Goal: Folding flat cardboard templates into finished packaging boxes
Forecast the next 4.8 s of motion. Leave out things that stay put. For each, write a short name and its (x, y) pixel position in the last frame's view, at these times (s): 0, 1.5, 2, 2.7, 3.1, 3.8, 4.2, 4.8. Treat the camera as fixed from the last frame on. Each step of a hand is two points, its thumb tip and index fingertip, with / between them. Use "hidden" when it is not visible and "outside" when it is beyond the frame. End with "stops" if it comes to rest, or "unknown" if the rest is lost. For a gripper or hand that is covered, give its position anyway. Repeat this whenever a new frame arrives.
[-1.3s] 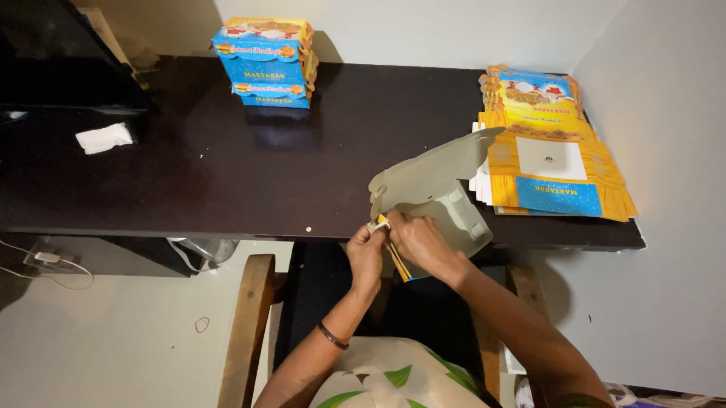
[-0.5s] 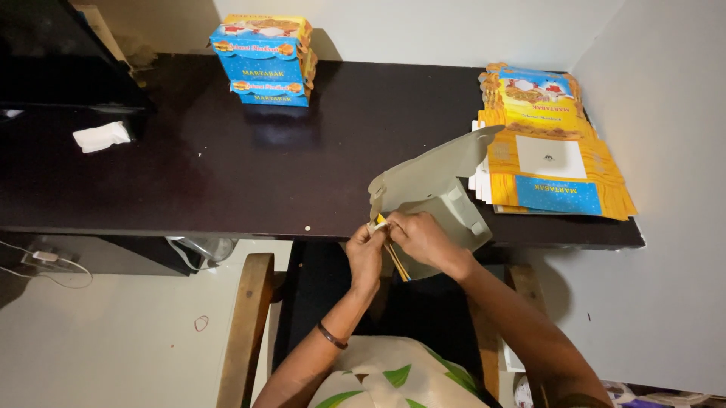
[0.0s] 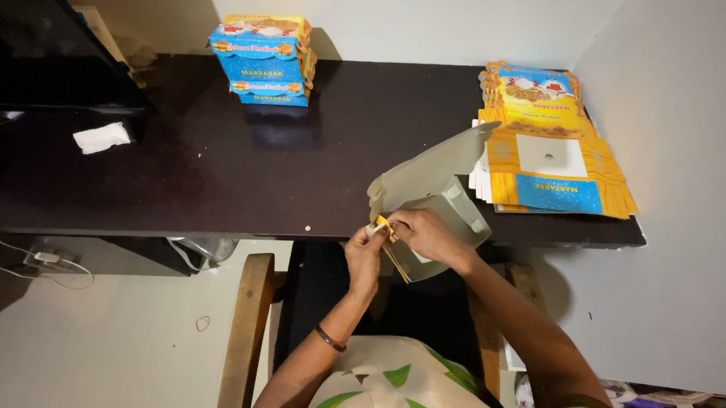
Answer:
blue and yellow cardboard martabak box: (434, 204) (440, 211) (440, 217) (440, 217) (442, 218) (444, 218) (442, 215) (383, 177)
left hand: (389, 226)/(387, 235) (389, 227)/(390, 233) (389, 231)/(389, 231) (392, 230)/(388, 232) (389, 235)/(388, 233) (383, 236)/(393, 233) (384, 239)/(395, 236) (392, 242)/(396, 228)

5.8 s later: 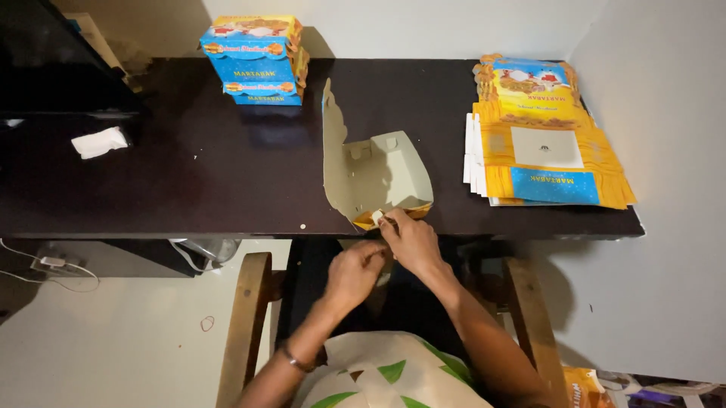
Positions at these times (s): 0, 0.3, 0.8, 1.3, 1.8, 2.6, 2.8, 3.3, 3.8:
blue and yellow cardboard martabak box: (377, 172) (375, 169) (369, 165) (367, 166) (368, 166) (365, 168) stops
left hand: (380, 253)/(388, 244) (388, 225)/(391, 219) (381, 204)/(377, 198) (371, 209)/(371, 205) (376, 207)/(376, 202) (381, 203)/(378, 201) (381, 208)/(378, 201) (381, 209)/(376, 199) (393, 210)/(384, 201)
right hand: (384, 223)/(385, 219) (384, 221)/(388, 240) (386, 229)/(381, 224) (386, 227)/(382, 226) (382, 218)/(376, 220) (378, 218)/(374, 228) stops

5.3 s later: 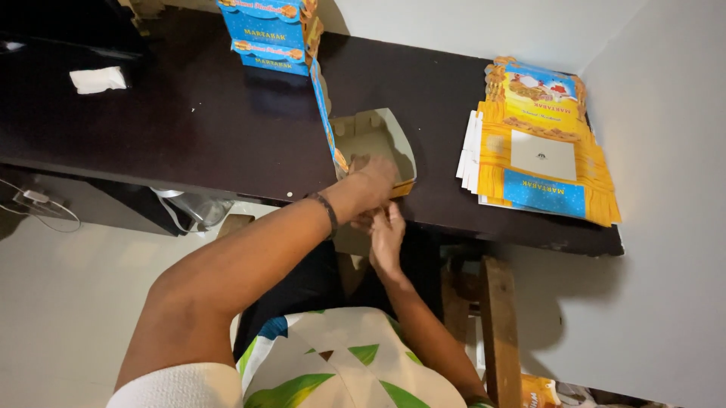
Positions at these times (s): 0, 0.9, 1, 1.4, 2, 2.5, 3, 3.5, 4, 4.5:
blue and yellow cardboard martabak box: (364, 146) (365, 146) (367, 145) (373, 146) (375, 150) (375, 150) (374, 150) (384, 147) (375, 137) (368, 139)
left hand: (386, 186)/(382, 186) (379, 189)/(381, 182) (380, 185)/(384, 175) (389, 191)/(390, 183) (387, 197)/(387, 200) (384, 203)/(382, 202) (386, 204)/(380, 205) (376, 191)/(376, 197) (362, 177)/(360, 168) (310, 167)/(301, 148)
right hand: (375, 204)/(376, 196) (371, 202)/(367, 195) (370, 202)/(366, 196) (369, 206)/(367, 197) (375, 214)/(375, 205) (386, 216)/(383, 207) (398, 216)/(393, 208) (431, 194)/(430, 186) (435, 189)/(436, 180) (431, 143)/(434, 136)

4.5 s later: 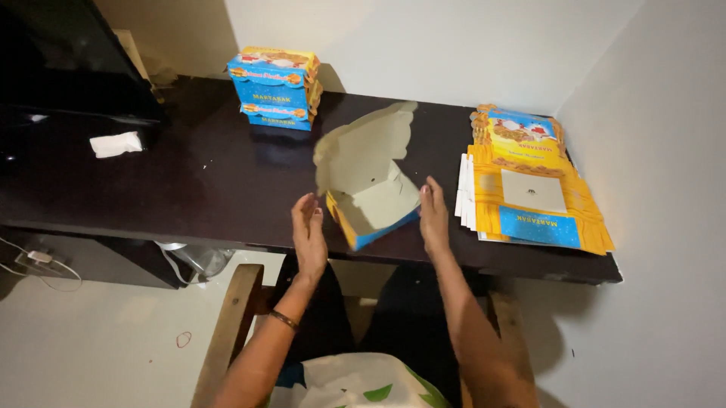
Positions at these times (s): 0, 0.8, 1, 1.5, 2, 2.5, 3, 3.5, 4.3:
blue and yellow cardboard martabak box: (369, 185) (364, 187) (363, 187) (360, 211) (357, 214) (362, 214) (362, 213) (361, 212) (352, 206)
left hand: (317, 214)/(309, 197) (310, 167)/(297, 134) (317, 167)/(315, 137) (313, 191)/(326, 183) (297, 208)/(324, 190) (336, 211)/(325, 185) (324, 213)/(323, 190) (318, 223)/(314, 205) (351, 251)/(357, 241)
right hand: (427, 186)/(430, 179) (415, 178)/(435, 149) (423, 173)/(425, 154) (414, 208)/(409, 190) (413, 220)/(403, 206) (410, 225)/(406, 203) (397, 248)/(403, 215) (397, 242)/(410, 216) (388, 254)/(389, 236)

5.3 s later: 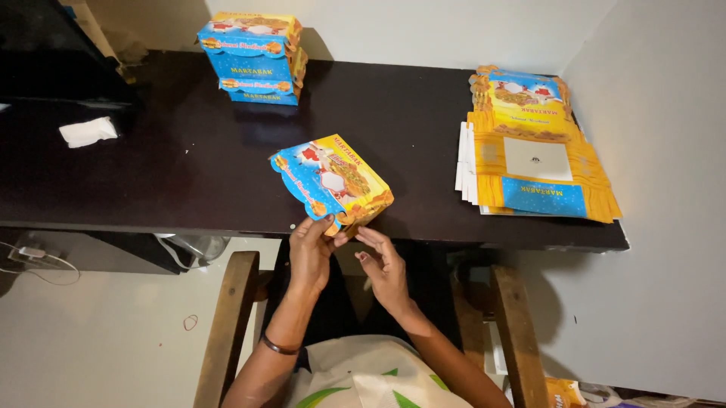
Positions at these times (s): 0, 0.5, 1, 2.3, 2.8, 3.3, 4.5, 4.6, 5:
left hand: (332, 216)/(334, 219) (339, 226)/(338, 227) (346, 235)/(347, 234) (360, 237)/(362, 235) (358, 240)/(359, 237) (363, 237)/(360, 238) (368, 236)/(364, 230) stops
right hand: (361, 253)/(362, 230) (359, 255)/(362, 229) (366, 250)/(371, 234) (372, 231)/(363, 227) (370, 235)/(361, 227) (377, 230)/(369, 224) (378, 227)/(368, 229) stops

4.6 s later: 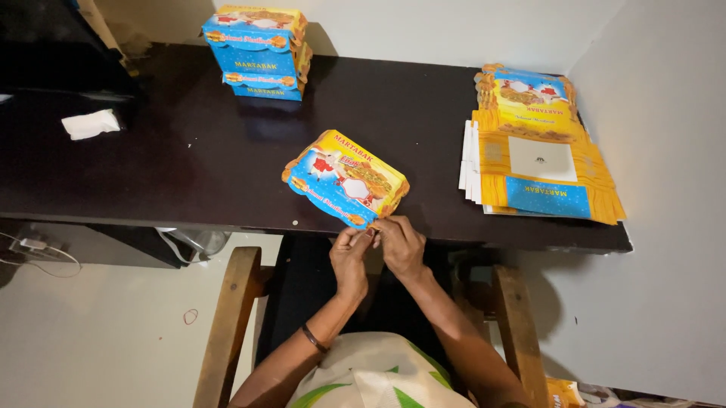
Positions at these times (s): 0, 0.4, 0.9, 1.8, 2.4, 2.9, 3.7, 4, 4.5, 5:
blue and yellow cardboard martabak box: (346, 180) (345, 180) (344, 179) (342, 179) (340, 179) (341, 179) (343, 179) (345, 179) (347, 177) (361, 170)

